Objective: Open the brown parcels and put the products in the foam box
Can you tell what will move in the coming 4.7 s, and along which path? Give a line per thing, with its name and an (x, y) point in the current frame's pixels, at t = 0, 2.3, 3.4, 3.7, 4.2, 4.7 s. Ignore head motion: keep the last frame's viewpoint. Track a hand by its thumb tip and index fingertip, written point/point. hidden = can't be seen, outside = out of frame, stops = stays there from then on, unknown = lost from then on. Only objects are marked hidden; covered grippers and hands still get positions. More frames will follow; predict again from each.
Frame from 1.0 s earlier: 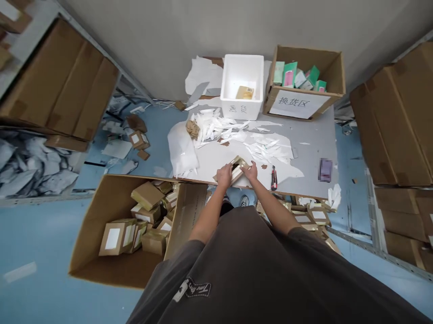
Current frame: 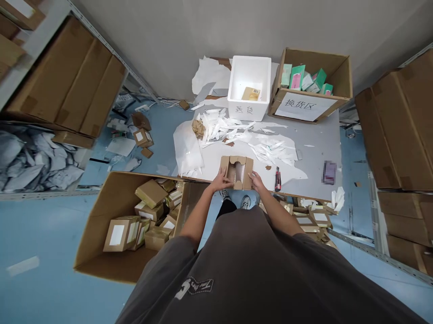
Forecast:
taped brown cardboard parcel: (236, 172) (237, 171) (227, 170) (227, 170) (218, 165) (202, 165)
flat orange product box: hidden (238, 164) (255, 168) (259, 175) (249, 172) (245, 170)
translucent white protective wrap: (237, 171) (238, 164) (253, 168) (255, 174) (246, 172) (241, 171)
left hand: (232, 185)/(230, 179) (242, 190)/(232, 172) (250, 175)/(246, 170) (247, 178)/(244, 174) (217, 184)/(220, 184) (206, 182)/(211, 180)
right hand: (248, 173)/(249, 172) (234, 174)/(237, 172) (257, 178)/(257, 167) (261, 179)/(262, 173) (249, 176)/(249, 173) (246, 174)/(253, 167)

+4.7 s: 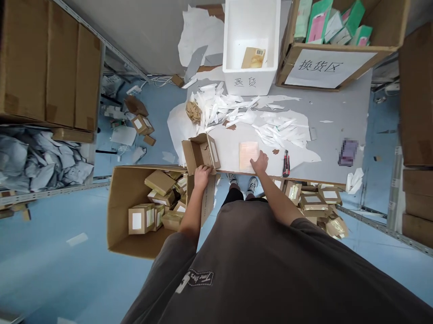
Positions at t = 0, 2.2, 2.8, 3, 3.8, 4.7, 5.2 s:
flat orange product box: (249, 156) (260, 158) (261, 154) (260, 155) (255, 159) (255, 159) (259, 153)
left hand: (209, 172)/(214, 169) (229, 164)/(226, 160) (239, 176)/(241, 162) (240, 176)/(241, 162) (240, 176)/(241, 162) (254, 166)/(250, 162) (255, 160)/(250, 152)
right hand: (251, 160)/(258, 151) (265, 161)/(268, 160) (256, 164)/(258, 155) (261, 159)/(260, 154) (255, 166)/(256, 160) (263, 165)/(264, 160) (268, 160)/(269, 155)

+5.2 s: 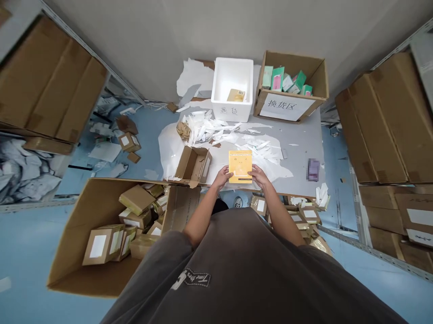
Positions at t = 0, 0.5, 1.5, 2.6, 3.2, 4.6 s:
flat orange product box: (240, 167) (246, 150) (253, 157) (242, 145) (236, 97) (234, 95)
translucent white protective wrap: (224, 164) (224, 164) (224, 164) (224, 164) (224, 164) (239, 174)
left hand: (236, 173)/(233, 166) (253, 167)/(249, 154) (249, 169)/(244, 157) (231, 150)/(229, 140) (218, 81)/(217, 79) (232, 177)/(234, 176)
right hand: (248, 172)/(249, 168) (249, 169)/(249, 160) (256, 170)/(254, 162) (256, 154)/(257, 148) (244, 90)/(247, 90) (245, 178)/(245, 176)

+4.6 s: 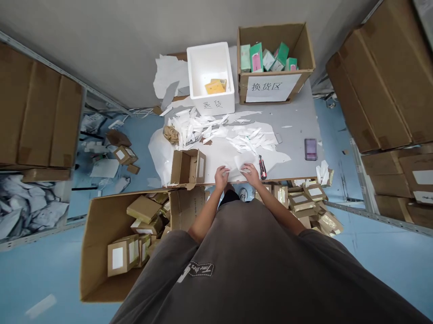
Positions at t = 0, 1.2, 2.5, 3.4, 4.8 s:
taped brown cardboard parcel: (188, 168) (196, 168) (365, 265) hidden hidden
translucent white protective wrap: (234, 168) (194, 167) (365, 264) hidden hidden
brown parcel with white label: (118, 257) (118, 257) (118, 257) (118, 257) (133, 247)
left hand: (227, 172)/(230, 171) (186, 187)/(190, 185) (327, 248)/(342, 253) (198, 216)/(191, 204) (141, 252)/(122, 257)

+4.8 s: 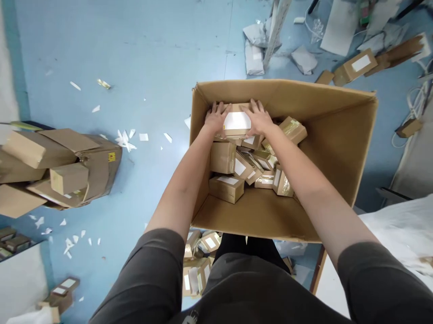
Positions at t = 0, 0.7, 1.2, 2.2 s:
brown parcel with white label: (237, 121) (246, 152) (363, 285) (361, 322)
left hand: (229, 135)/(227, 104) (233, 169)/(240, 137) (310, 260)/(385, 278) (340, 303)/(371, 302)
right hand: (240, 133)/(240, 104) (257, 169)/(252, 139) (325, 280)/(377, 275) (335, 312)/(354, 311)

